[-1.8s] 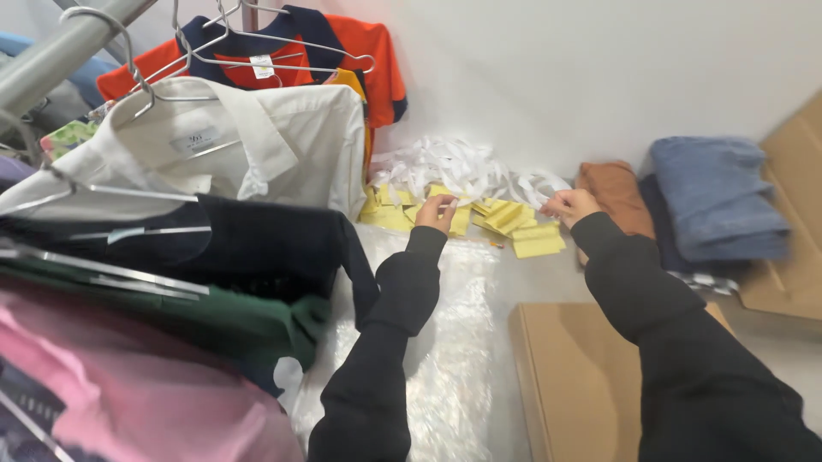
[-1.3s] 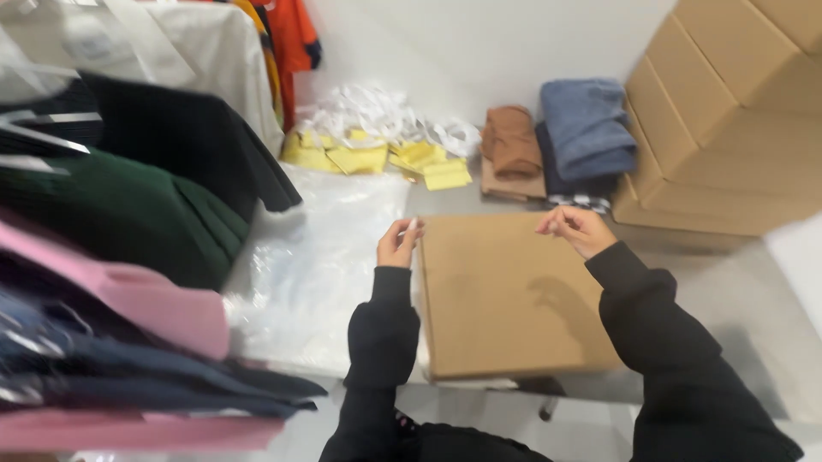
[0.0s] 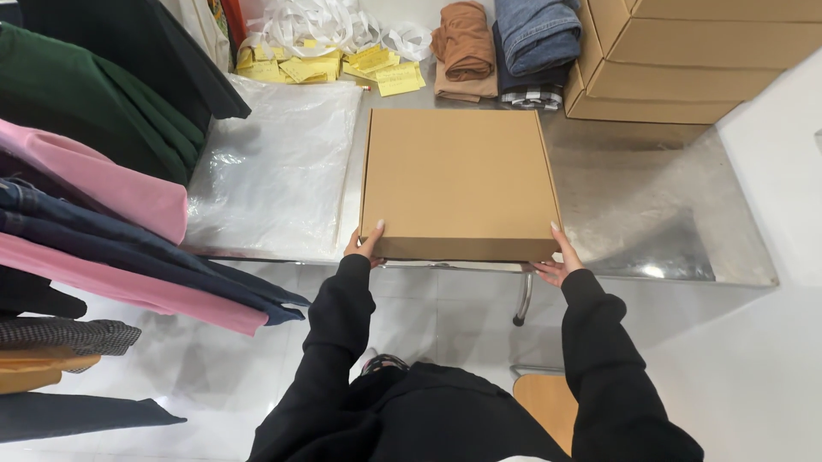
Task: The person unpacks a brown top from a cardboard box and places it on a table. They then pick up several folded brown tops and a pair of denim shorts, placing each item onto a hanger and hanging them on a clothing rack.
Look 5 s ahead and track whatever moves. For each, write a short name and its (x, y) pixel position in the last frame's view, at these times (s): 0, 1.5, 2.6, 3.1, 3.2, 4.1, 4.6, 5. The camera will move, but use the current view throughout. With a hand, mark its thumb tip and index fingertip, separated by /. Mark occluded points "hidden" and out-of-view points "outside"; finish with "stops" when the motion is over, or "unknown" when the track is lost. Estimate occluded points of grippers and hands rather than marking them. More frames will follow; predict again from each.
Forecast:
brown cardboard mailer box: (459, 184) (456, 137) (454, 123) stops
left hand: (385, 225)/(360, 227) (370, 70)/(360, 87) (394, 169)/(388, 179) (398, 188)/(386, 198) (393, 183)/(381, 191) (399, 209)/(389, 202) (381, 176)/(374, 184) (388, 155)/(376, 155)
right hand: (551, 223)/(552, 247) (557, 61)/(551, 62) (528, 174)/(529, 182) (494, 209)/(512, 190) (496, 204)/(516, 190) (507, 215)/(513, 201) (514, 184)/(517, 188) (521, 169)/(528, 166)

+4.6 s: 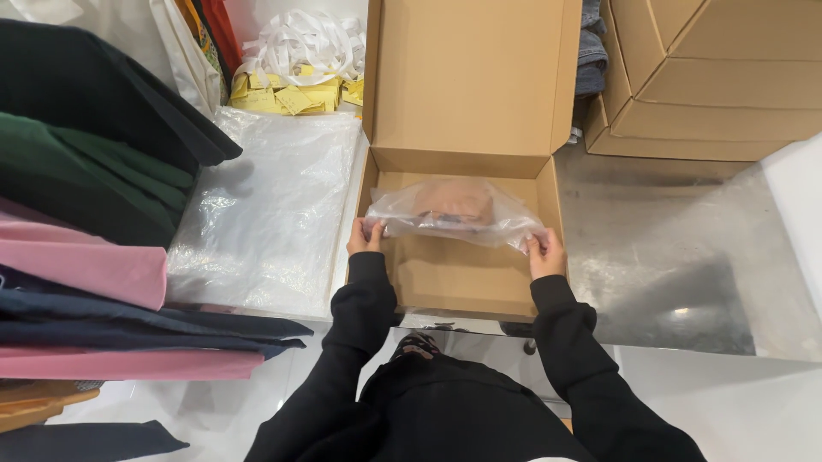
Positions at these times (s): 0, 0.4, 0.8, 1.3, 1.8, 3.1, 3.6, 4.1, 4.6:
brown cardboard mailer box: (460, 186) (460, 186) (460, 186) (460, 186) (460, 186) (437, 168) (468, 202) (461, 257) (444, 265)
folded brown top: (453, 205) (454, 217) (449, 214) (302, 147) (302, 201) (274, 214) stops
clear plastic bag: (453, 214) (459, 218) (456, 211) (310, 141) (302, 209) (270, 219) stops
left hand: (381, 221)/(373, 229) (387, 204)/(375, 201) (387, 188)/(383, 183) (196, 120)/(193, 115) (247, 211)/(246, 219) (358, 126)/(355, 129) (372, 154)/(363, 169) (323, 233)/(312, 196) (338, 323)/(338, 291)
right hand: (529, 231)/(533, 235) (538, 217)/(545, 212) (525, 197)/(534, 196) (393, 106)/(403, 91) (367, 212)/(360, 184) (589, 208)/(606, 185) (596, 157)/(627, 127) (618, 280)/(616, 243) (553, 353)/(551, 322)

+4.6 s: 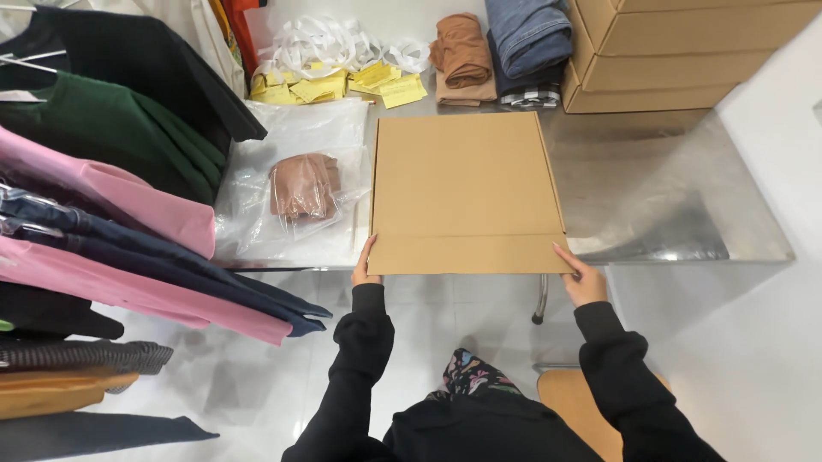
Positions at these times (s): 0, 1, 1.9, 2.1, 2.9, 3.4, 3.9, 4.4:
brown cardboard mailer box: (465, 193) (477, 196) (490, 168) (506, 71) outside outside outside outside
left hand: (375, 262)/(374, 233) (398, 272)/(380, 228) (396, 203)/(392, 213) (387, 150)/(388, 153) outside outside outside outside
right hand: (563, 272)/(558, 245) (549, 254)/(566, 224) (590, 203)/(603, 194) (626, 138)/(643, 126) outside outside outside outside

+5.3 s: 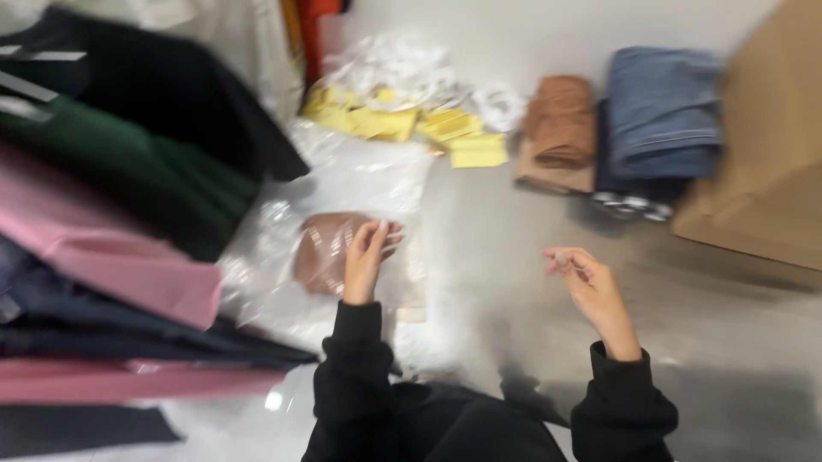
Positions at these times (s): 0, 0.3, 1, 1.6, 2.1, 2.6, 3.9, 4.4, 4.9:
folded brown top: (337, 253) (337, 253) (358, 247) (540, 259) (565, 274) (581, 261) (631, 267) (657, 252) (636, 262)
clear plastic bag: (337, 259) (337, 259) (359, 255) (544, 268) (565, 284) (577, 274) (560, 270) (579, 264) (570, 265)
left hand: (385, 224)/(391, 222) (327, 237)/(326, 248) (302, 250)/(298, 257) (488, 227)/(485, 236) (476, 241)/(490, 246) (549, 271)/(527, 257) (450, 233)/(442, 220) (447, 227)/(446, 228) (465, 227)/(460, 206)
right hand: (558, 255)/(546, 273) (450, 230)/(450, 244) (415, 235)/(418, 230) (622, 280)/(624, 271) (595, 250)/(601, 238) (595, 260)/(583, 260) (657, 258)/(649, 271) (704, 226)/(682, 248) (676, 249)/(677, 259)

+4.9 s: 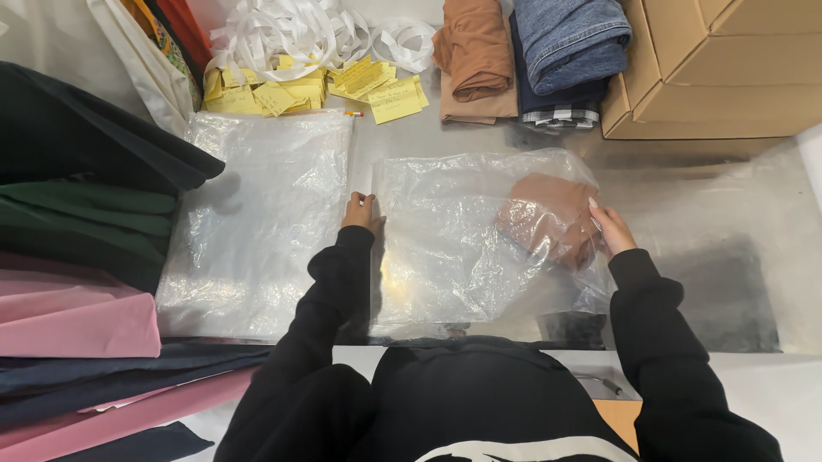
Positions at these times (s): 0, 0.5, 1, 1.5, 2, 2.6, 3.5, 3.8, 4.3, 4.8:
folded brown top: (550, 219) (546, 222) (536, 231) (535, 229) (550, 230) (533, 251) (330, 215) (287, 189) (418, 53) outside
clear plastic bag: (485, 239) (485, 241) (478, 245) (488, 254) (499, 246) (499, 257) (491, 225) (488, 224) (495, 241) (504, 234)
left hand: (382, 219)/(371, 199) (377, 218)/(373, 219) (404, 215)/(415, 211) (473, 206)/(453, 203) (554, 213)/(527, 200) (504, 222)/(465, 204) (305, 204)/(294, 201) (269, 177)/(264, 174) (397, 64)/(381, 70) outside/(413, 0)
right hand: (585, 198)/(593, 202) (583, 207)/(587, 210) (587, 223)/(590, 226) (600, 217)/(601, 216) (582, 214)/(579, 211) (602, 208)/(608, 212) (562, 211)/(558, 190) (537, 229)/(532, 204) (511, 183)/(510, 170) (520, 179)/(516, 167)

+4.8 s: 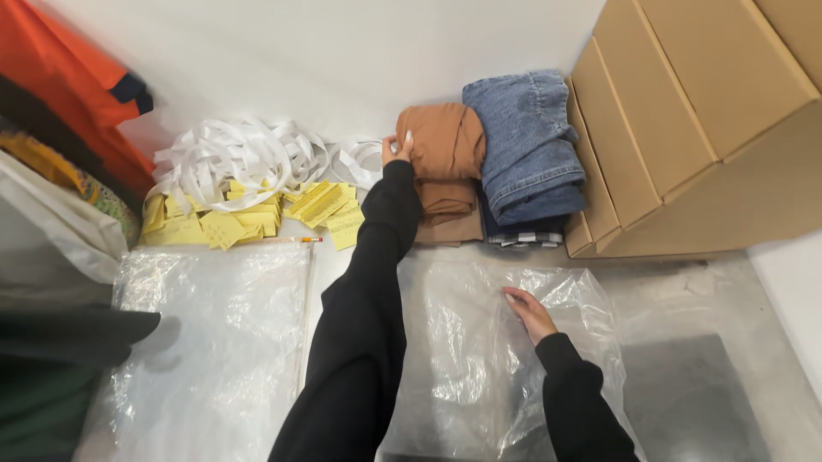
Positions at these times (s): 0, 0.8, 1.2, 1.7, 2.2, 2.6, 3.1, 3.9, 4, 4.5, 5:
folded brown top: (441, 141) (428, 167) stops
clear plastic bag: (501, 359) (498, 349) (491, 327) (484, 365) (470, 378) stops
left hand: (407, 125)/(395, 128) (470, 308)/(449, 283) (392, 304)/(366, 287) (364, 359)/(344, 345) (414, 350)/(398, 327) (413, 351)/(396, 328) (500, 304)/(490, 280) (434, 350)/(416, 328) (423, 358)/(400, 336) (385, 362)/(375, 341) (392, 354)/(385, 335)
right hand: (510, 301)/(505, 287) (513, 310)/(513, 289) (605, 314)/(605, 317) (581, 355)/(597, 350) (440, 350)/(436, 319) (549, 313)/(562, 289) (515, 343)/(512, 315) (485, 354)/(481, 327) (548, 343)/(558, 317) (399, 412)/(393, 380) (565, 420)/(579, 390)

